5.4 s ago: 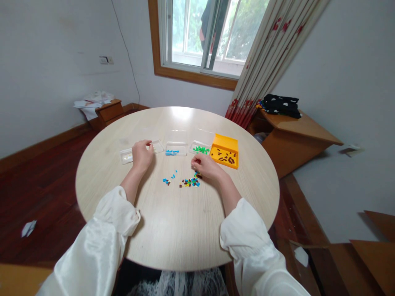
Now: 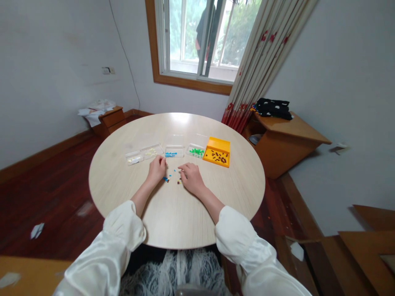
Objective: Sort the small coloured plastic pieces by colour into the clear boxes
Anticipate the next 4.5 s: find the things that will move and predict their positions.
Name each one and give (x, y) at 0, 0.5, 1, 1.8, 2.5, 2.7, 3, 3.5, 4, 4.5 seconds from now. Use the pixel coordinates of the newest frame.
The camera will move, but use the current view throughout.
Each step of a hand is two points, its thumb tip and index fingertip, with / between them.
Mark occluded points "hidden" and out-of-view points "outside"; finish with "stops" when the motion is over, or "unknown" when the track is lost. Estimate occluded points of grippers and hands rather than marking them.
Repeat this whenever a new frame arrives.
blue plastic piece: (164, 159) (169, 149) (169, 149) hidden hidden hidden hidden hidden hidden hidden
blue plastic piece: (175, 170) (174, 171) (177, 172) (185, 163) (186, 163) (172, 152) (168, 151) (169, 152) hidden hidden
blue plastic piece: (170, 176) (170, 176) (170, 176) (170, 176) (170, 176) (170, 176) (170, 176) (172, 177) (176, 180) (181, 168)
left hand: (165, 159)/(166, 164) (168, 150)/(170, 150) (166, 152)/(169, 150) (184, 160)/(182, 167) (185, 160)/(183, 165) (172, 152)/(173, 155) (167, 152)/(169, 152) (167, 154)/(170, 154) (168, 152)/(170, 153) (172, 152)/(173, 153)
right hand: (182, 172)/(176, 170) (171, 178)/(172, 176) (178, 175)/(174, 174) (187, 166)/(186, 165) (188, 165)/(186, 163) (183, 170)/(180, 170) (174, 180)/(168, 179) (175, 180)/(170, 181) (177, 179)/(176, 182) (182, 171)/(178, 170)

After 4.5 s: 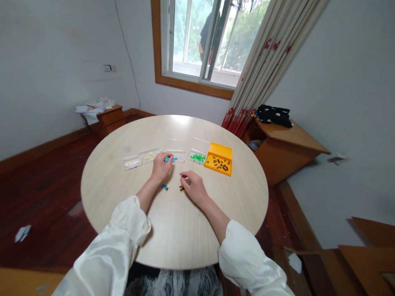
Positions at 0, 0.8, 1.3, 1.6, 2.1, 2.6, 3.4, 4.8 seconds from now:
blue plastic piece: (181, 175) (187, 172) (187, 170) (186, 170) (172, 156) (166, 156) hidden hidden
blue plastic piece: (165, 187) (165, 187) (165, 187) (165, 187) (165, 187) (165, 187) (163, 188) (186, 172)
left hand: (172, 157)/(173, 159) (189, 171)/(185, 176) (188, 171)/(186, 174) (187, 171)/(185, 174) (172, 157)/(172, 160) (166, 157)/(168, 159) (167, 157)/(168, 160) (185, 174)/(186, 173)
right hand: (182, 179)/(178, 177) (189, 172)/(190, 163) (189, 171)/(191, 162) (190, 171)/(191, 163) (191, 172)/(189, 165) (184, 178)/(178, 178) (165, 196)/(161, 193) (187, 173)/(187, 174)

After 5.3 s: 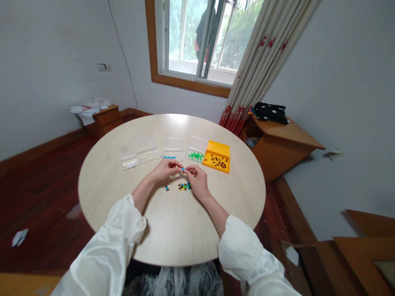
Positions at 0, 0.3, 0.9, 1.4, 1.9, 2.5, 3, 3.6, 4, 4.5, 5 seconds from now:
blue plastic piece: (183, 169) (174, 158) (165, 156) hidden hidden hidden hidden hidden hidden hidden hidden
blue plastic piece: (167, 189) (167, 189) (167, 189) (169, 191) (176, 180) (183, 171) (183, 170) (165, 154) (165, 155) hidden hidden
brown plastic piece: (167, 186) (167, 186) (167, 186) (167, 186) (167, 186) (167, 186) (167, 186) (167, 186) (165, 187) (175, 179) (185, 170)
left hand: (182, 171)/(182, 170) (174, 160)/(174, 160) (165, 158)/(166, 157) (165, 156)/(167, 157) (174, 159)/(174, 162) (186, 173)/(181, 177) (183, 171)/(182, 174) (166, 155)/(166, 156) (165, 156)/(167, 156) (168, 155)/(169, 159) (186, 172)/(184, 174)
right hand: (184, 170)/(185, 170) (184, 172)/(183, 171) (169, 193)/(166, 191) (170, 192)/(170, 194) (179, 181)/(174, 182) (185, 172)/(183, 174) (184, 172)/(182, 169) (170, 190)/(167, 187) (168, 191)/(164, 189) (176, 180)/(174, 181) (184, 171)/(184, 172)

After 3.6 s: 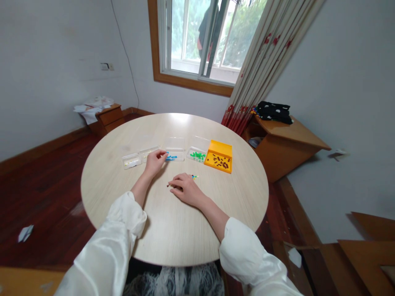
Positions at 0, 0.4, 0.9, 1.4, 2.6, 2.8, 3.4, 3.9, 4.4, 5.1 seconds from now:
brown plastic piece: (168, 186) (166, 186) (177, 179) (187, 170) (220, 160) hidden hidden hidden hidden hidden
left hand: (168, 154)/(168, 155) (167, 156)/(168, 156) (170, 155)/(170, 158) (188, 172)/(186, 174) (183, 165)/(181, 171) (182, 164)/(181, 170) (179, 162)/(178, 168) stops
right hand: (171, 189)/(168, 186) (169, 190)/(166, 188) (178, 180)/(176, 180) (186, 171)/(186, 172) (222, 161)/(221, 161) (220, 163)/(220, 162) (192, 175)/(190, 175) (195, 176)/(190, 177) (199, 180)/(193, 178) (199, 175)/(196, 176)

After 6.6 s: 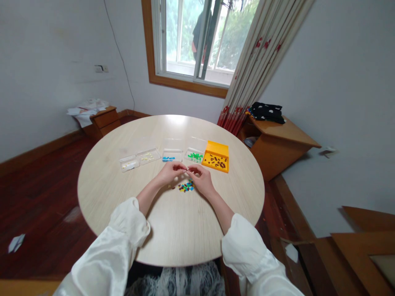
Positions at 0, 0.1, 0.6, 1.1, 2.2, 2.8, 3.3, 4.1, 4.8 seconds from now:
brown plastic piece: (188, 169) (186, 170) (210, 161) (222, 159) hidden hidden hidden hidden hidden
brown plastic piece: hidden hidden hidden (190, 176) (181, 170) (184, 170) (198, 164) (216, 160) hidden
left hand: (187, 172)/(187, 172) (187, 172)/(186, 172) (186, 171)/(183, 174) (185, 177)/(191, 177) (179, 172)/(182, 174) (186, 170)/(182, 170) (186, 171)/(187, 174) (185, 180)/(193, 182) (176, 169)/(178, 171)
right hand: (187, 171)/(186, 170) (187, 172)/(184, 170) (209, 161)/(208, 161) (222, 160)/(221, 155) (192, 168)/(188, 164) (185, 172)/(182, 171) (199, 164)/(197, 165) (217, 161)/(216, 160) (207, 163)/(204, 162)

